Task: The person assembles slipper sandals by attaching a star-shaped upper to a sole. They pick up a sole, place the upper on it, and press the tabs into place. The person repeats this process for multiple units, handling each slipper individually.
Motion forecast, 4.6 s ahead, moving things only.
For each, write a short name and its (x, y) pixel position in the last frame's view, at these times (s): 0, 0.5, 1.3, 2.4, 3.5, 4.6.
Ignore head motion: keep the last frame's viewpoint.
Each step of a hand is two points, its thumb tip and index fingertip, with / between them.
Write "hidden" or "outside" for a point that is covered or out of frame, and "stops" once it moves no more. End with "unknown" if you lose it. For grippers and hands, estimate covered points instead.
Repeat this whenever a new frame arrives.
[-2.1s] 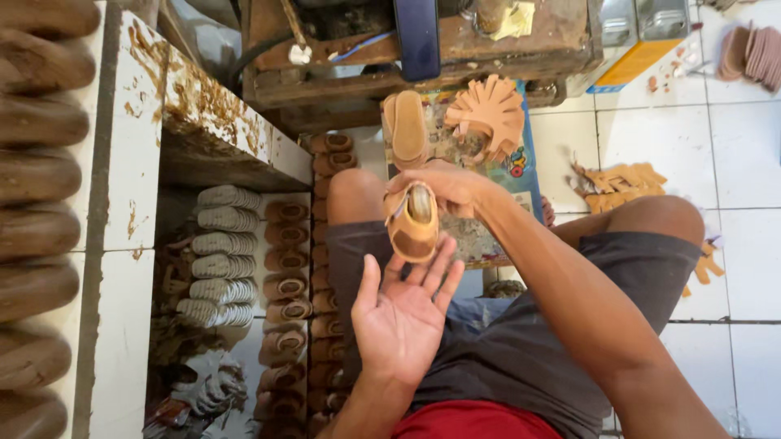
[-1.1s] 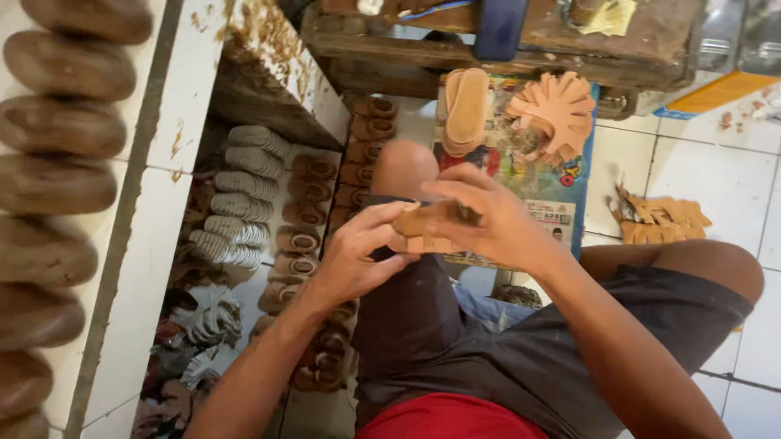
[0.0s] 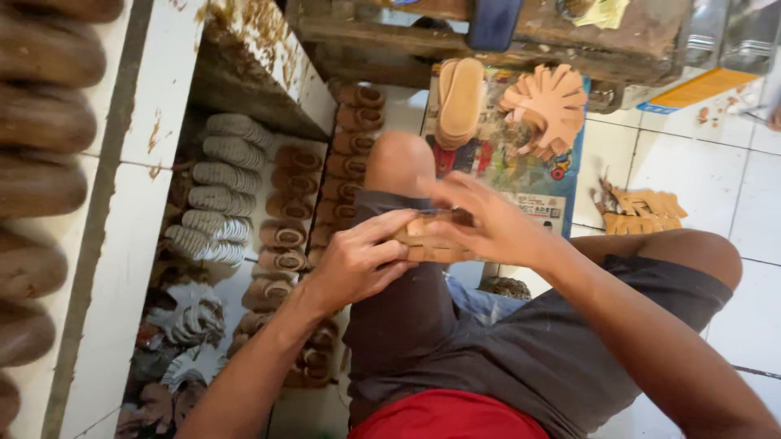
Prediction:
tan strapped sandal on a last: (432, 240) (443, 228) (524, 207) (479, 314) (503, 309) (500, 251)
left hand: (409, 266)/(399, 255) (435, 254)/(416, 234) (513, 245)/(508, 174) (465, 294)/(479, 278) (478, 287)/(484, 260) (514, 285)/(488, 221)
right hand: (433, 237)/(419, 201) (465, 199)/(460, 163) (538, 243)/(521, 202) (515, 300)/(495, 269) (516, 326)/(519, 301) (539, 263)/(503, 258)

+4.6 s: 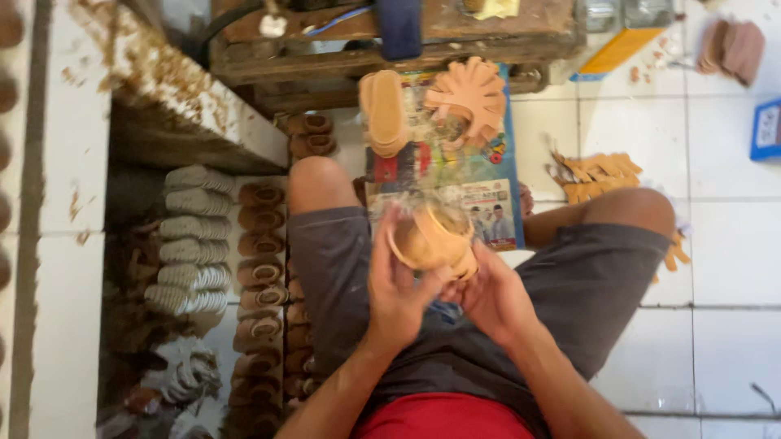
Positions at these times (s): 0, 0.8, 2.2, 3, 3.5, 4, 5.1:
tan strapped sandal on a last: (432, 241) (474, 257) (413, 277) (397, 271) (391, 292) (408, 286) (456, 280)
left hand: (441, 271)/(405, 216) (478, 285)/(460, 246) (382, 231)/(427, 217) (359, 232)/(422, 218) (362, 248)/(433, 234) (371, 244)/(426, 228) (410, 270)/(423, 215)
right hand: (478, 246)/(445, 248) (478, 212)/(453, 218) (445, 264)/(445, 249) (460, 275)/(458, 289) (419, 315)/(425, 307) (432, 296)/(437, 287) (494, 283)/(494, 249)

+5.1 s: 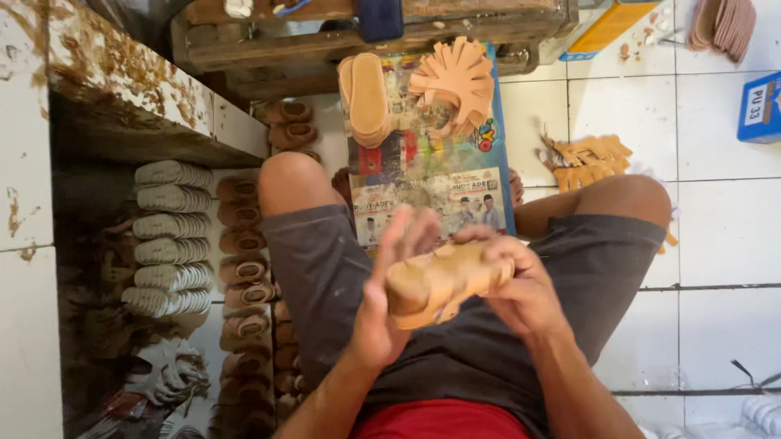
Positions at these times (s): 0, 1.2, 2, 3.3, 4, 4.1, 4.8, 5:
tan strapped sandal on a last: (445, 280) (447, 256) (412, 240) (443, 233) (435, 254) (435, 255) (383, 236) (381, 243)
left hand: (395, 275)/(408, 212) (437, 291)/(412, 220) (393, 255)/(383, 179) (368, 229)/(407, 209) (387, 258)/(420, 232) (389, 259)/(421, 233) (292, 195)/(359, 177) (294, 200)/(358, 195)
right hand: (485, 281)/(484, 246) (480, 249)/(472, 201) (455, 271)/(442, 258) (496, 239)/(481, 250) (485, 233)/(479, 247) (486, 232)/(478, 246) (411, 279)/(426, 223) (410, 272)/(425, 233)

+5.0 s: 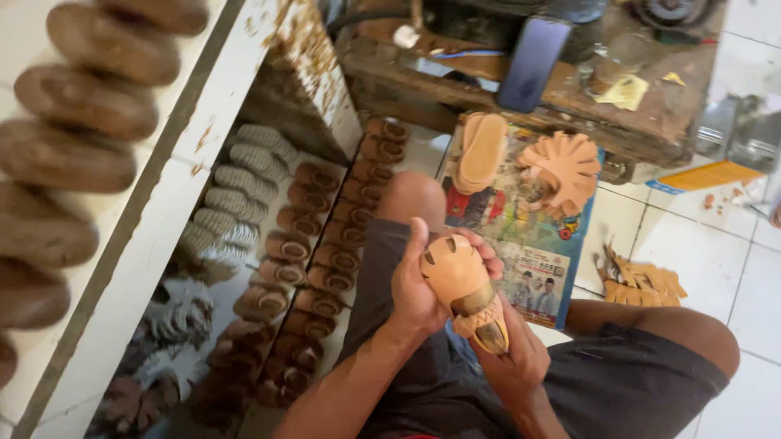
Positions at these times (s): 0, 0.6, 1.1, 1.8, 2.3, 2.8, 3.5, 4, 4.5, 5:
tan strapped sandal on a last: (464, 290) (390, 239) (264, 374) (248, 425) hidden hidden hidden hidden hidden hidden
brown wooden shoe last: hidden hidden hidden hidden hidden hidden outside (369, 114) (534, 252) (546, 255)
brown wooden shoe last: hidden hidden hidden hidden hidden hidden outside (338, 111) (501, 231) (506, 246)
left hand: (412, 222)/(473, 243) (401, 275)/(391, 234) (280, 375)/(287, 372) (256, 415)/(233, 417) (262, 319)/(258, 310) outside outside unknown
right hand: (469, 326)/(501, 297) (435, 296)/(445, 265) (486, 270)/(487, 253) (541, 278)/(548, 260) (507, 279)/(509, 256) (487, 280)/(492, 249) (488, 265)/(499, 241) (516, 288)/(521, 270) (560, 256)/(528, 242) (533, 232)/(561, 225)

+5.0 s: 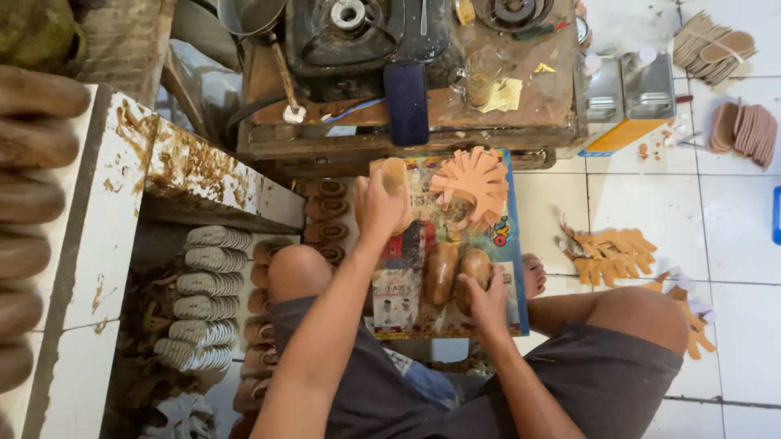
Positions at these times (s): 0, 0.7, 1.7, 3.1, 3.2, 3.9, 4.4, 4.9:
brown wooden shoe last: (473, 276) (483, 274) (470, 278) (418, 306) (416, 307) (474, 230) (485, 188) (502, 266)
tan oval sole: (394, 185) (435, 359) (386, 274) (405, 296) (404, 298) hidden hidden hidden
tan star-shaped upper: (473, 182) (473, 182) (473, 182) (473, 182) (473, 182) (475, 173) (600, 140) (560, 290)
left hand: (408, 175)/(387, 153) (442, 369)/(463, 350) (367, 308)/(353, 266) (428, 336)/(393, 265) (422, 334)/(393, 268) (494, 244)/(461, 197) (500, 181)/(471, 152) (523, 322)/(472, 214)
right hand: (454, 257)/(482, 239) (495, 298)/(477, 299) (471, 284)/(479, 292) (469, 339)/(474, 308) (477, 292)/(482, 268) (454, 177)/(463, 163) (598, 130)/(605, 120) (507, 318)/(544, 288)

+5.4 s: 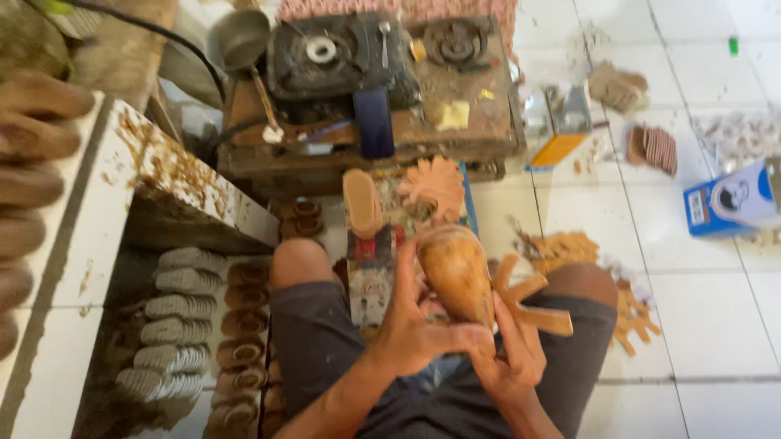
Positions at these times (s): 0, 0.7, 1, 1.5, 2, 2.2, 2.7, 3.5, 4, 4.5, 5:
brown wooden shoe last: (458, 280) (435, 353) (428, 386) outside outside outside outside outside outside outside outside
tan star-shaped upper: (517, 300) (417, 316) (426, 355) (424, 427) outside outside outside outside stops
left hand: (477, 333)/(430, 234) (446, 363)/(443, 293) (443, 422)/(445, 340) outside/(433, 392) outside/(412, 427) outside/(410, 417) outside/(405, 437) outside outside stops
right hand: (468, 324)/(497, 294) (449, 335)/(458, 320) (437, 360)/(457, 292) (436, 429)/(427, 402) outside outside outside outside outside outside outside

